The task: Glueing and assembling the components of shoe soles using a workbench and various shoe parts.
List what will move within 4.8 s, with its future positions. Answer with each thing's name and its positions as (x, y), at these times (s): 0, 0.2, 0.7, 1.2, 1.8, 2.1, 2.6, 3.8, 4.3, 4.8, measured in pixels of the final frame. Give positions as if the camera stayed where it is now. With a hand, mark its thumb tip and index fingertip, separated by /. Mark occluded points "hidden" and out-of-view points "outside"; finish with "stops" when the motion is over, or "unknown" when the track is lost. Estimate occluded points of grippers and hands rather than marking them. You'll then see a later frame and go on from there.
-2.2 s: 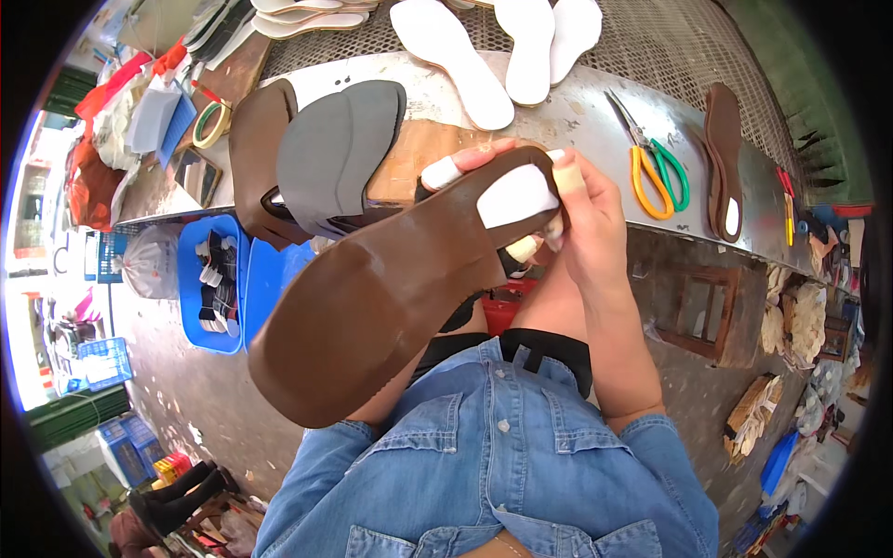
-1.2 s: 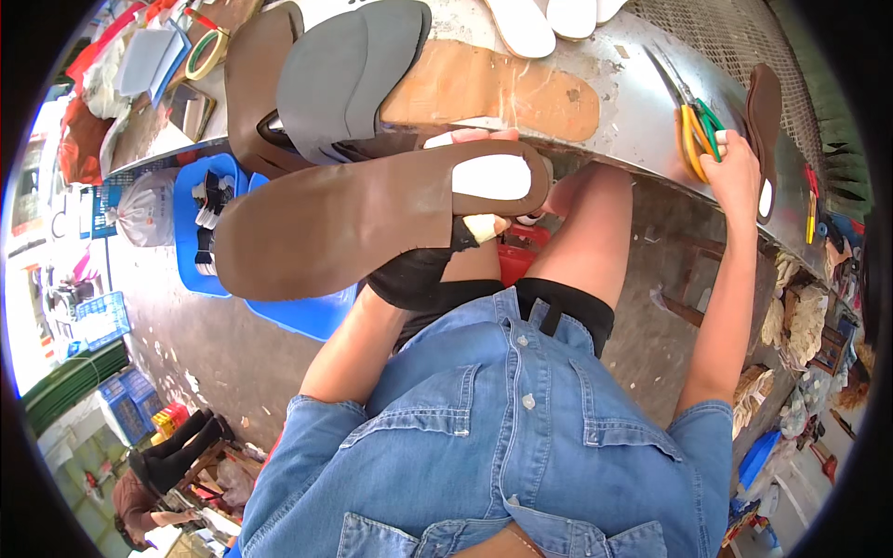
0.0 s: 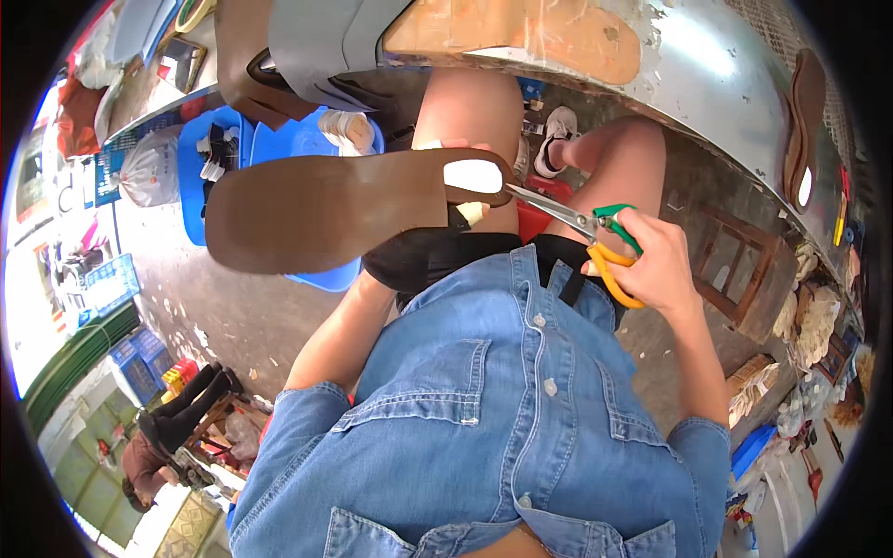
brown leather-covered insole: (360, 204) (358, 225) (360, 202) (357, 188) (353, 221) (361, 244) (462, 133) (598, 83) (605, 99) outside
scissors with yellow and green handles: (589, 226) (584, 225) (601, 213) (600, 216) (607, 222) (588, 230) (727, 103) (769, 69) stops
left hand: (480, 207)/(468, 150) (491, 206)/(469, 137) (484, 206)/(472, 132) (478, 218)/(468, 141) (496, 216)/(466, 135) (504, 205)/(463, 122) (544, 196)/(598, 202) (589, 38)/(586, 55) (582, 46)/(573, 65) outside/(565, 11)
right hand: (589, 267)/(610, 222) (584, 264)/(607, 224) (597, 246)/(626, 213) (598, 252)/(624, 214) (590, 263)/(617, 230) (578, 267)/(610, 236) (728, 145)/(750, 130) (651, 44)/(646, 30) outside (599, 82)/(629, 22)

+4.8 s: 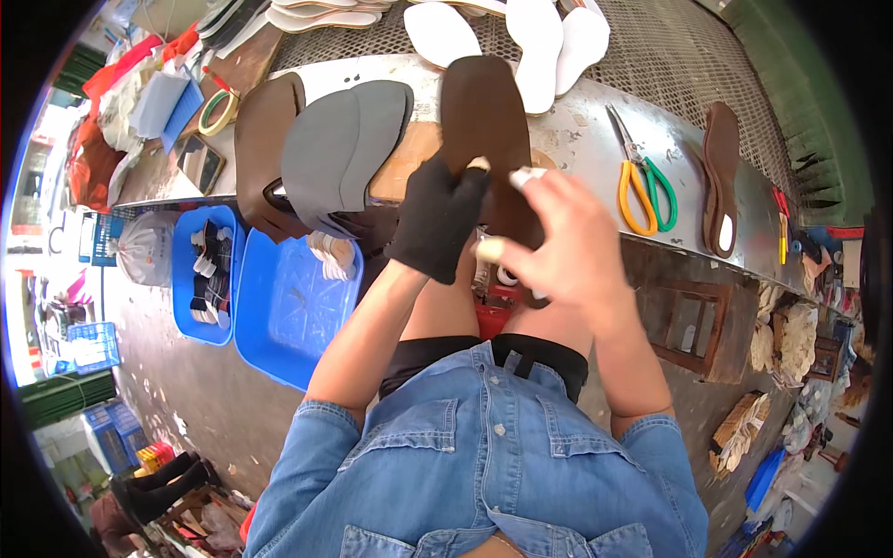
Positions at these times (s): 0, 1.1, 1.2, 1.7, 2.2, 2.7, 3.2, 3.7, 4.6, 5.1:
brown leather-covered insole: (491, 146) (559, 180) (574, 176) (519, 131) (496, 106) (475, 127) (516, 118) (526, 147) (547, 145) (542, 163)
left hand: (489, 165)/(486, 170) (543, 149)/(539, 183) (560, 210)/(560, 214) (527, 190)/(533, 180) (527, 178)/(520, 138) (482, 126)/(461, 76) (508, 112)/(511, 93) (480, 96)/(530, 106) (543, 190)/(508, 150) (545, 208)/(507, 157)
right hand: (508, 223)/(527, 171) (594, 147)/(561, 132) (594, 142)/(569, 126) (565, 187)/(546, 183) (532, 223)/(542, 177) (552, 213)/(555, 165) (553, 160)/(564, 149) (548, 188)/(534, 178) (632, 175)/(641, 159) (612, 196)/(628, 190)

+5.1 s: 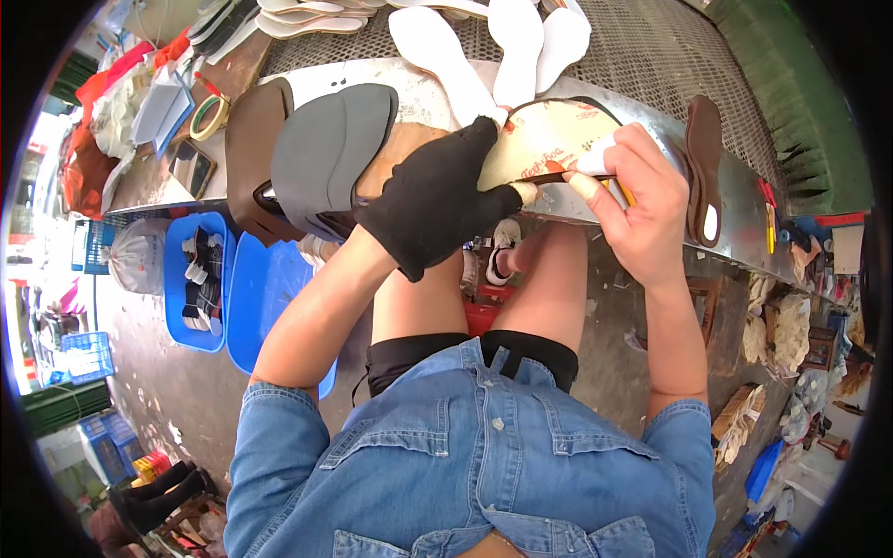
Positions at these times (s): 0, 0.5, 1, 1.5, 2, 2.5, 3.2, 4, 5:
brown leather-covered insole: (519, 156) (517, 174) (505, 187) (492, 181) (523, 179) (515, 179) (497, 171) (596, 130) (561, 139)
left hand: (523, 198)/(486, 152) (528, 210)/(491, 167) (497, 170)/(486, 170) (453, 122)/(482, 118) (477, 153)/(502, 144) (478, 163)/(496, 152) (445, 111)/(477, 106) (473, 142)/(487, 138) (538, 154)/(499, 108)
right hand: (587, 184)/(601, 177) (568, 198)/(584, 181) (505, 187)/(501, 183) (492, 241)/(504, 220) (574, 165)/(546, 150) (539, 153)/(533, 162) (511, 207)/(520, 199) (592, 224)/(614, 184) (578, 242)/(583, 196)

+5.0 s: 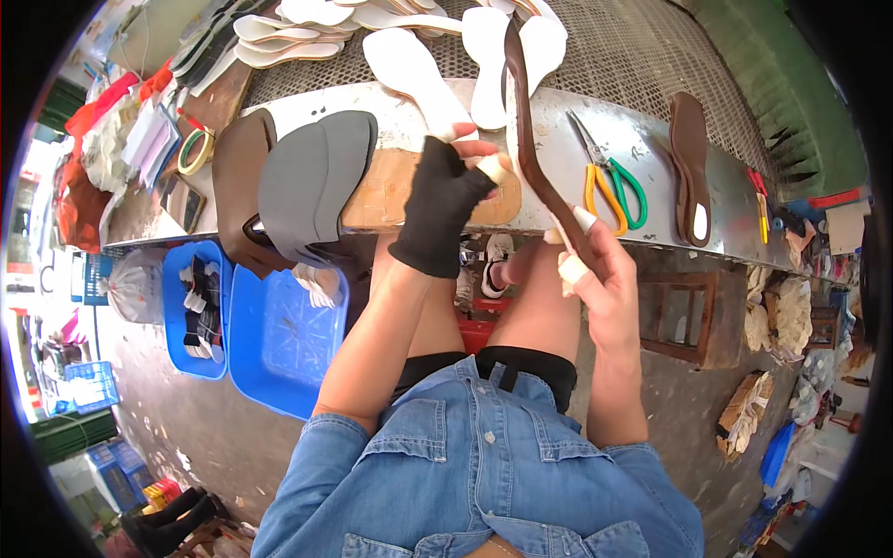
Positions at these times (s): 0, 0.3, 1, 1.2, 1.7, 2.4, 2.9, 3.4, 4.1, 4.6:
brown leather-covered insole: (533, 167) (503, 173) (695, 153) (688, 149) (692, 165) stops
brown leather cover piece with grey backing: (297, 188) (297, 188) (297, 188) (317, 178) (290, 182) (434, 196) (451, 173) (415, 133) (424, 157) (462, 165)
white insole board with cream printed underside: (419, 84) (419, 84) (419, 84) (419, 84) (419, 84) (494, 79) (529, 208) (469, 218) (474, 158) (470, 165)
left hand: (517, 176)/(476, 130) (533, 188)/(477, 112) (429, 209)/(440, 192) (316, 167)/(298, 162) (280, 189)/(286, 153) (392, 182)/(421, 181) (396, 149)/(429, 142) (391, 153)/(447, 162) (446, 210)/(472, 180) (451, 193)/(462, 182)
right hand: (562, 262)/(566, 213) (544, 279)/(542, 229) (693, 196)/(715, 188) (676, 201)/(688, 187) (514, 206)/(516, 183) (515, 90)/(514, 67) (566, 261)/(545, 223) (501, 269)/(493, 233) (526, 219)/(513, 222) (537, 212)/(525, 198)

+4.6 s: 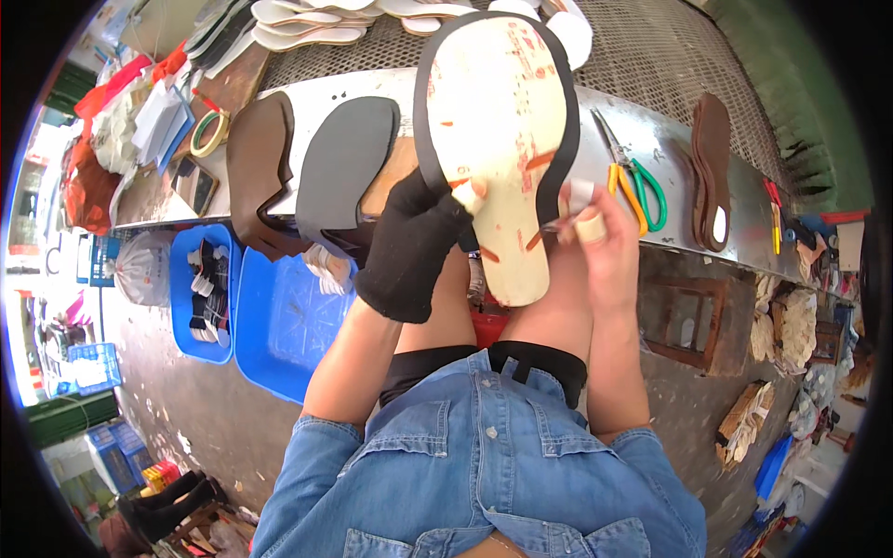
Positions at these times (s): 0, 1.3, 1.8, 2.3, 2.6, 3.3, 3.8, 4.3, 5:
brown leather cover piece with grey backing: (488, 156) (518, 181) (533, 172) (487, 181) (529, 226) (553, 203) (552, 186) (560, 245) (579, 283)
white insole board with cream printed underside: (502, 156) (550, 172) (538, 179) (493, 177) (536, 240) (511, 168) (509, 171) (524, 224) (531, 247)
left hand: (479, 184)/(488, 173) (509, 234)/(480, 222) (489, 151)/(498, 150) (434, 144)/(428, 115) (496, 254)/(509, 190) (501, 205)/(500, 183) (506, 196)/(506, 162) (509, 233)/(508, 160) (485, 270)/(527, 191)
right hand: (563, 207)/(550, 192) (580, 179)/(563, 146) (554, 201)/(542, 167) (538, 237)/(531, 200) (570, 217)/(554, 183) (546, 206)/(563, 212) (529, 198)/(524, 185) (605, 194)/(614, 123) (644, 173)/(650, 145)

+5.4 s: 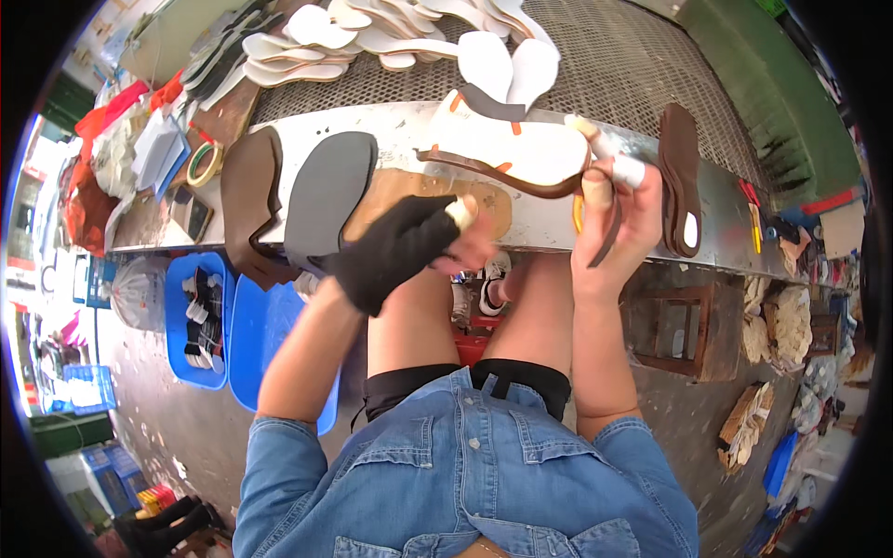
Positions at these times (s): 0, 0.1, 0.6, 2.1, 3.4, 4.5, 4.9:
brown leather cover piece with grey backing: (509, 179) (487, 214) (459, 156) (464, 266) (468, 270) (476, 231) (486, 224)
white insole board with cream printed underside: (502, 148) (477, 177) (437, 186) (453, 161) (465, 180) (473, 122) (487, 128)
left hand: (460, 209)/(476, 213) (454, 191)/(466, 186) (417, 174)/(425, 150) (442, 191)/(466, 188) (443, 213)/(462, 206) (449, 224)/(441, 240) (453, 227)/(453, 235)
right hand: (585, 171)/(596, 161) (550, 197)/(562, 188) (528, 233)/(536, 206) (472, 226)/(476, 213) (492, 237)/(510, 223) (490, 237)/(482, 221) (474, 234)/(480, 200)

